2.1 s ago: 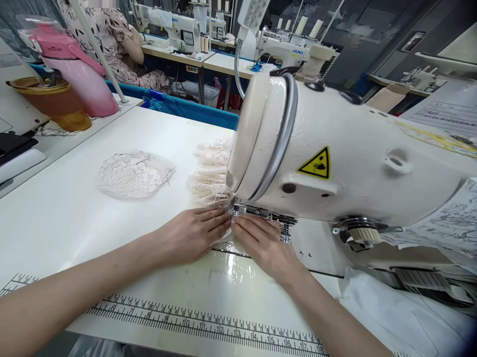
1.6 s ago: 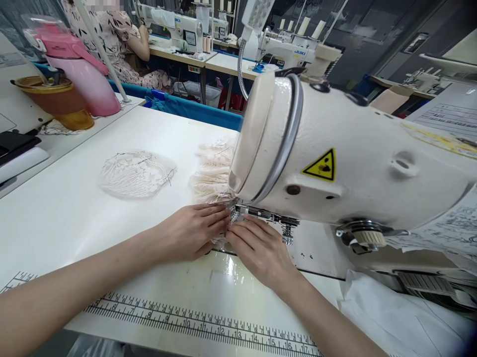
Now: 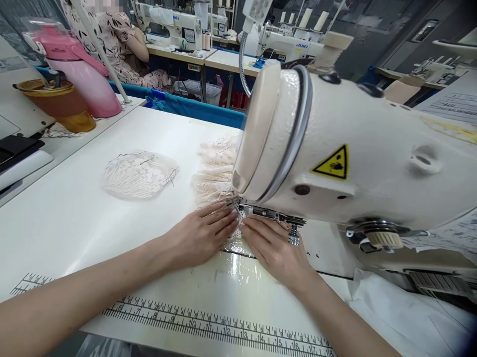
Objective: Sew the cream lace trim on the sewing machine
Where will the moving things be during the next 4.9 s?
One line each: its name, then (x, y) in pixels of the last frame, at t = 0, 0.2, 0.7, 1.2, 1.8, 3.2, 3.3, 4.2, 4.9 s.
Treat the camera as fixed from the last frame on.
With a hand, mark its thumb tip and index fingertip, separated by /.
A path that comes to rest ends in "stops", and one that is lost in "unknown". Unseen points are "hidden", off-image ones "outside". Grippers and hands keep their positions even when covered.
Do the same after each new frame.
cream lace piece: (233, 224) (231, 222) (230, 215) (230, 212) (227, 207) (224, 199) (223, 197) (219, 200) (219, 200)
cream lace piece: (139, 176) (139, 176) (139, 176) (139, 176) (139, 176) (139, 176) (139, 176) (134, 175) (241, 271)
left hand: (229, 236)/(241, 223) (226, 233)/(237, 222) (222, 228)/(234, 217) (230, 233)/(235, 217) (235, 235)/(238, 217) (237, 230)/(239, 213) (237, 230)/(238, 213) (143, 177)/(139, 170) (247, 288)/(254, 265)
right hand: (252, 232)/(241, 228) (246, 237)/(236, 231) (248, 237)/(233, 230) (254, 238)/(237, 230) (259, 232)/(243, 224) (254, 230)/(240, 217) (256, 230)/(242, 218) (262, 229)/(246, 216) (272, 226)/(258, 217)

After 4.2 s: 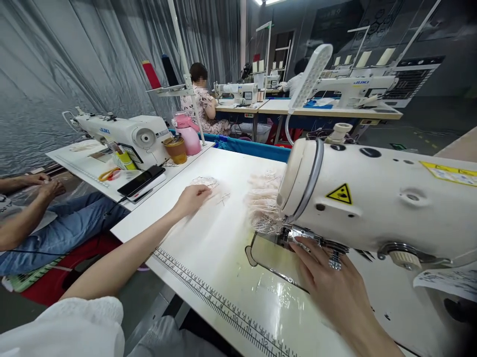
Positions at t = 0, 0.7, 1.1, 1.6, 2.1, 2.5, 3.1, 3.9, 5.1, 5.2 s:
cream lace piece: (209, 192) (281, 278) (271, 267) (267, 263) (267, 263) (270, 250) (274, 247) stops
left hand: (212, 195)/(210, 190) (286, 301)/(294, 286) (279, 263)/(289, 247) (275, 254)/(284, 242) (274, 253)/(284, 241) (267, 277)/(276, 255) (270, 250)/(272, 253) (269, 251)/(282, 248) (269, 257)/(285, 243) (271, 256)/(284, 242)
right hand: (304, 256)/(288, 239) (316, 256)/(300, 244) (305, 263)/(287, 253) (304, 267)/(283, 244) (307, 266)/(285, 245) (304, 262)/(286, 248) (290, 263)/(281, 260) (289, 259)/(277, 258) (294, 258)/(284, 254) (296, 257)/(285, 253)

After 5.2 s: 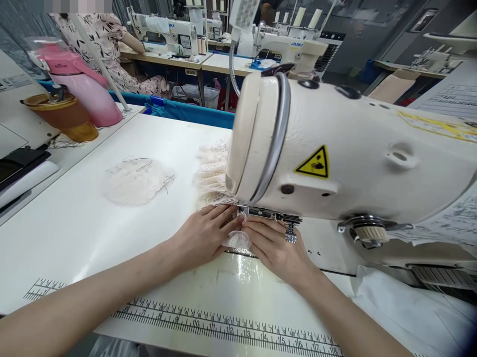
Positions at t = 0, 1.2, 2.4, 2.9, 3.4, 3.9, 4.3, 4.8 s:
cream lace piece: (233, 234) (227, 230) (231, 223) (231, 227) (228, 228) stops
left hand: (229, 237)/(241, 218) (221, 235)/(233, 217) (231, 234)/(237, 217) (229, 234)/(234, 228) (225, 235)/(220, 242) (224, 247)/(241, 222) (219, 242)/(237, 222) (214, 237)/(237, 219)
right hand: (254, 233)/(242, 231) (249, 235)/(237, 234) (251, 228)/(243, 224) (249, 232)/(238, 228) (237, 242)/(232, 245) (237, 247)/(229, 252) (237, 247)/(228, 251) (237, 243)/(228, 250)

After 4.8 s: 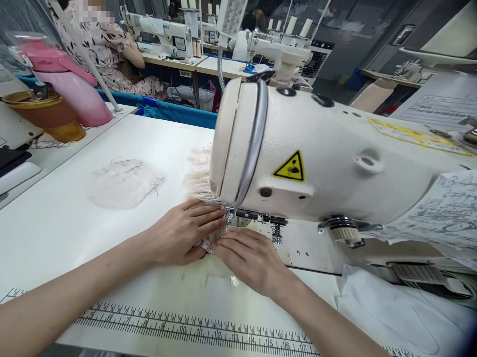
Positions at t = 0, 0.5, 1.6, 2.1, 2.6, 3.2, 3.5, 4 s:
cream lace piece: (216, 228) (222, 229) (222, 224) (222, 217) (220, 212) (217, 208) (216, 205) (215, 203)
left hand: (204, 239)/(228, 221) (215, 242)/(229, 221) (220, 239)/(226, 232) (217, 233)/(223, 227) (220, 236)/(228, 221) (223, 237)/(231, 220) (222, 235)/(230, 219) (222, 232)/(229, 217)
right hand: (226, 245)/(218, 252) (240, 241)/(228, 248) (237, 239)/(228, 237) (232, 243)/(227, 231) (234, 237)/(231, 227) (239, 232)/(235, 216) (238, 231)/(236, 214) (236, 232)/(231, 218)

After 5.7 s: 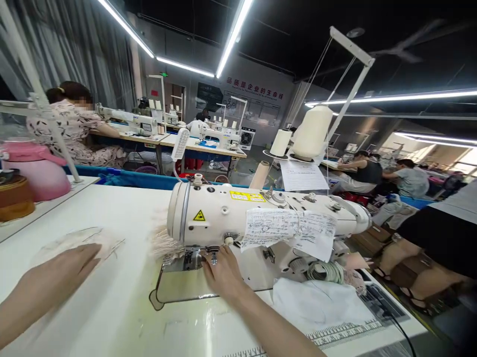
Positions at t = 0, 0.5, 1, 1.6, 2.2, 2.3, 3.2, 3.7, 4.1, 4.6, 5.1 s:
cream lace piece: hidden (83, 251) (80, 255) (56, 239) (124, 346) (145, 334) (173, 301) (175, 299) (174, 298) (172, 298) (163, 301)
right hand: (206, 261)/(203, 259) (201, 261)/(198, 253) (201, 262)/(198, 253) (201, 261)/(198, 252) (206, 258)/(202, 254) (208, 257)/(202, 254) (203, 271)/(191, 263) (197, 269)/(188, 260) (199, 271)/(189, 259) (206, 263)/(202, 262) (228, 247)/(225, 247)

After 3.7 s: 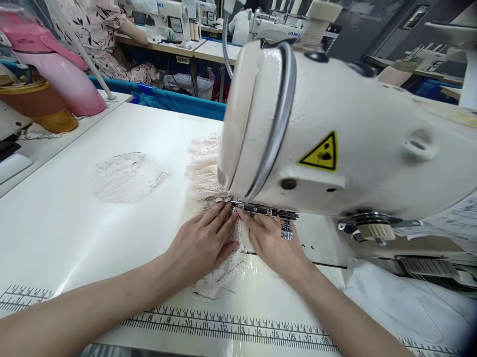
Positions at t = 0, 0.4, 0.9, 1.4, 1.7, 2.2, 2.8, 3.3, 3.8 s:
cream lace piece: (222, 254) (221, 252) (220, 256) (209, 254) (208, 252) (211, 248) stops
green thread snips: hidden hidden hidden (287, 207) (303, 233) (279, 222) hidden hidden hidden
left hand: (238, 239)/(238, 214) (237, 237)/(239, 214) (239, 248)/(243, 224) (224, 226)/(228, 217) (220, 220)/(229, 209) (227, 206)/(234, 198) (227, 205)/(232, 199) stops
right hand: (248, 224)/(235, 210) (250, 226)/(237, 209) (260, 220)/(252, 215) (292, 206)/(285, 204) (299, 230)/(296, 230) (293, 230)/(279, 209) (262, 227)/(251, 206) (260, 224)/(245, 207) unknown

